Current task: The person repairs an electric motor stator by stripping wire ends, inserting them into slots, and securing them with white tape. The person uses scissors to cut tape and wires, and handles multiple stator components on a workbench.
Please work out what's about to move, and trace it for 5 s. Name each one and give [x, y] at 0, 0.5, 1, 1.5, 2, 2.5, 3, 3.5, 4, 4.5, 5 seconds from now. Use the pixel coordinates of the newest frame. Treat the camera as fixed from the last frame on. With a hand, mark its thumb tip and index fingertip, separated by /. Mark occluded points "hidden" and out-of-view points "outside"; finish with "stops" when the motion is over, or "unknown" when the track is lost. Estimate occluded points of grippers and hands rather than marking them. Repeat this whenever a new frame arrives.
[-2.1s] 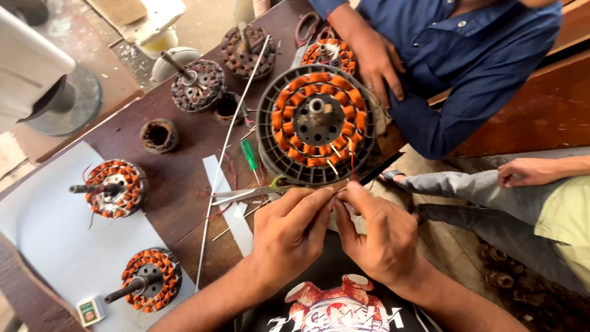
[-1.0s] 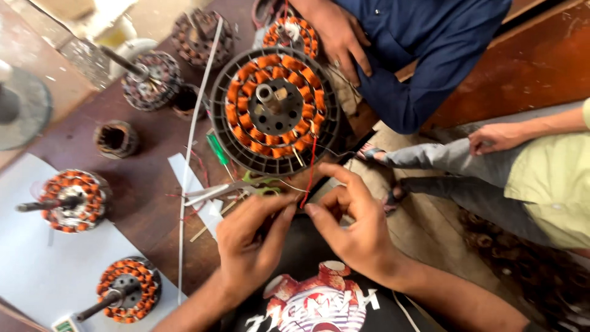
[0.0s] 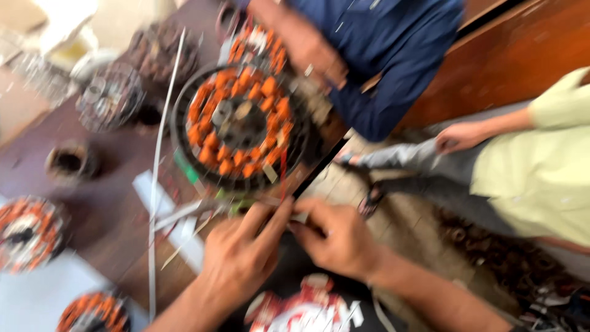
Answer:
red lead wire: [283, 171] [285, 177] [285, 173] [279, 169] [272, 176] [275, 178] [281, 185] [276, 176] [270, 182] [274, 191] [270, 189]
black lead wire: hidden hidden hidden hidden hidden hidden hidden hidden [272, 218] [277, 239] [275, 216]
left hand: [272, 240]/[288, 196] [271, 245]/[288, 202] [268, 246]/[284, 205] [264, 234]/[281, 203] [267, 235]/[282, 201] [274, 224]/[280, 204] [282, 228]/[286, 208] [276, 226]/[282, 205] [256, 245]/[259, 224] [251, 243]/[264, 218] [253, 238]/[263, 218]
right hand: [302, 199]/[299, 198] [299, 212]/[290, 220] [301, 217]/[302, 207] [299, 206]/[292, 222] [293, 217]/[295, 210] [299, 219]/[298, 218] [299, 220]/[302, 214] [295, 225]/[296, 220] [280, 226]/[284, 211] [275, 214]/[281, 219] [280, 217]/[283, 230]

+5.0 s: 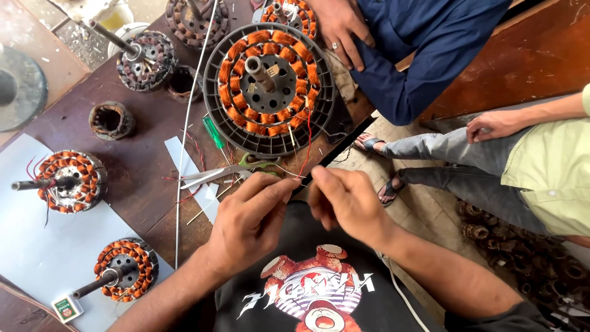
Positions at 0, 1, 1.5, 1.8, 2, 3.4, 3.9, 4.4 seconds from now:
black lead wire: [305, 183] [242, 175] [232, 171] [234, 167] [229, 173] [236, 200] [225, 194] [214, 180]
left hand: [282, 201]/[294, 181] [146, 172]/[161, 161] [152, 161]/[150, 144] [148, 166]/[153, 145] [141, 164]/[156, 148] [173, 265]/[182, 253] [184, 281]/[178, 259] [112, 123]/[126, 135]
right hand: [309, 186]/[310, 199] [291, 188]/[284, 189] [312, 172]/[313, 155] [297, 175]/[302, 164] [298, 175]/[304, 164] [278, 160]/[282, 152] [270, 159]/[272, 153] [270, 154]/[271, 155]

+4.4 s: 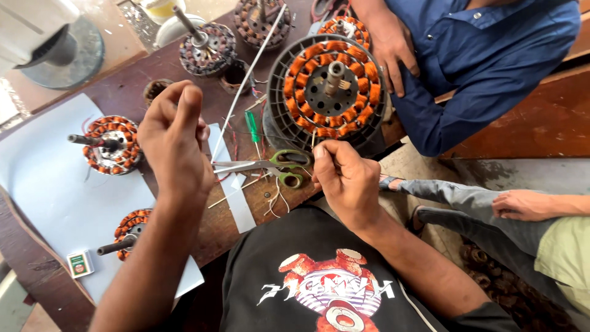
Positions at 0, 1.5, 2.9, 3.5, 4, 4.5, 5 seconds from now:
black lead wire: [263, 164] [272, 142] hidden [316, 147] hidden hidden hidden
left hand: [188, 91]/[193, 105] [223, 166]/[226, 164] [259, 125]/[254, 76] [349, 255]/[369, 225] [352, 187]/[354, 180] [352, 165]/[358, 141] [340, 168]/[360, 143]
right hand: [318, 152]/[316, 154] [238, 173]/[237, 164] unknown

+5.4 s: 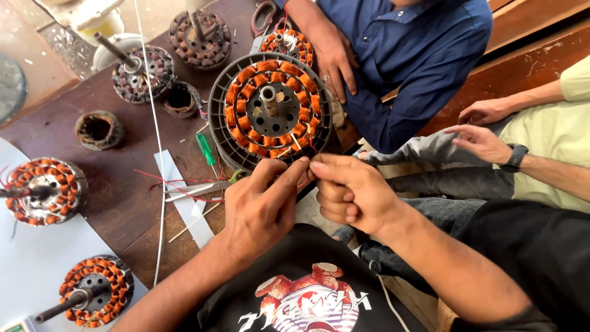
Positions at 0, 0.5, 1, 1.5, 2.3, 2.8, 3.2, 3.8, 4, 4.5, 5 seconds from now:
red lead wire: [313, 148] [313, 145] [320, 143] [322, 149] [325, 151] [316, 152] stops
black lead wire: hidden hidden hidden hidden hidden hidden [300, 175] [260, 177] [245, 178] [258, 169] [254, 164]
left hand: [292, 182]/[306, 157] [288, 183]/[302, 159] [294, 187]/[314, 160] [299, 177]/[312, 157] [308, 190]/[324, 164] [312, 187]/[306, 161] [287, 183]/[294, 171] [236, 235]/[255, 242] [178, 191]/[187, 183] [185, 153]/[185, 133] [200, 102]/[193, 94]
right hand: [316, 167]/[315, 166] [308, 172]/[315, 161] [323, 168]/[321, 167] [327, 171]/[320, 181] [322, 179]/[328, 173] [290, 201]/[288, 188] [307, 183]/[311, 176] [301, 174]/[306, 165] [294, 187]/[293, 181] [300, 179]/[315, 158] [288, 169]/[296, 164]

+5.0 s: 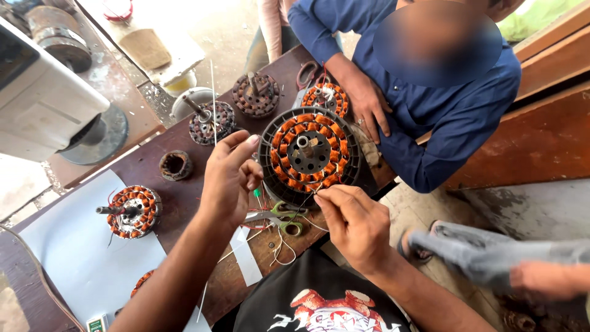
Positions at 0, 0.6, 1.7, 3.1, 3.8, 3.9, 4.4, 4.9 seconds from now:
green-handled scissors: [267, 216] [267, 216] [267, 216] [260, 210] [259, 289] [243, 299] [214, 311] [219, 301]
long white insulation sleeve: [215, 134] [215, 134] [215, 134] [205, 174] [189, 206] [206, 203] [208, 206] [216, 201]
black lead wire: [290, 187] [283, 190] [270, 187] hidden hidden hidden [248, 224] [248, 224]
left hand: [252, 140]/[247, 134] [249, 158]/[250, 142] [218, 186]/[223, 166] [213, 259]/[205, 257] [199, 293]/[192, 285] [199, 294]/[193, 287] [190, 297]/[183, 293] [195, 294]/[192, 289]
right hand: [319, 196]/[326, 191] [318, 202]/[326, 195] [326, 199]/[329, 190] [284, 214]/[265, 194] [281, 314]/[266, 291] [264, 322]/[249, 299] [225, 327]/[218, 315] [229, 316]/[218, 302]

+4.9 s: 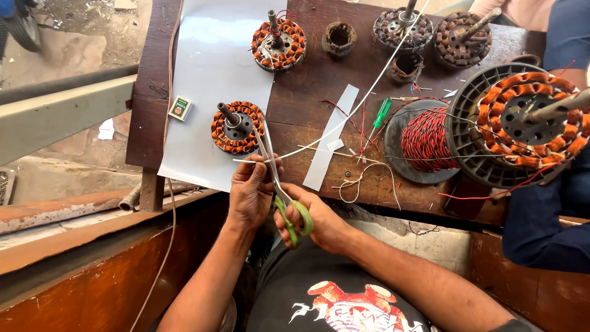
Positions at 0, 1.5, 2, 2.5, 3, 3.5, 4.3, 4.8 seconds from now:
green-handled scissors: [278, 189] [317, 204] [314, 192] [312, 193] [316, 189] [317, 196] [319, 146] [325, 139]
long white insulation sleeve: [355, 109] [346, 94] [346, 94] [354, 99] [358, 88] [345, 90] [363, 91] [363, 91]
short white sleeve piece: hidden [288, 190] [274, 157] [283, 164] [280, 159] [281, 173] [284, 168] [512, 237]
left hand: [260, 164]/[262, 159] [282, 191]/[288, 187] [273, 162]/[274, 162] [279, 165]/[278, 163] [279, 162]/[278, 161] [280, 171]/[286, 172] [283, 180]/[288, 165] [419, 142]/[422, 115]
right hand: [290, 210]/[272, 188] [329, 250]/[319, 201] [313, 218]/[309, 195] [311, 216]/[309, 201] [312, 222]/[316, 199] [318, 236]/[323, 207] [322, 184]/[326, 157] [496, 235]/[495, 226]

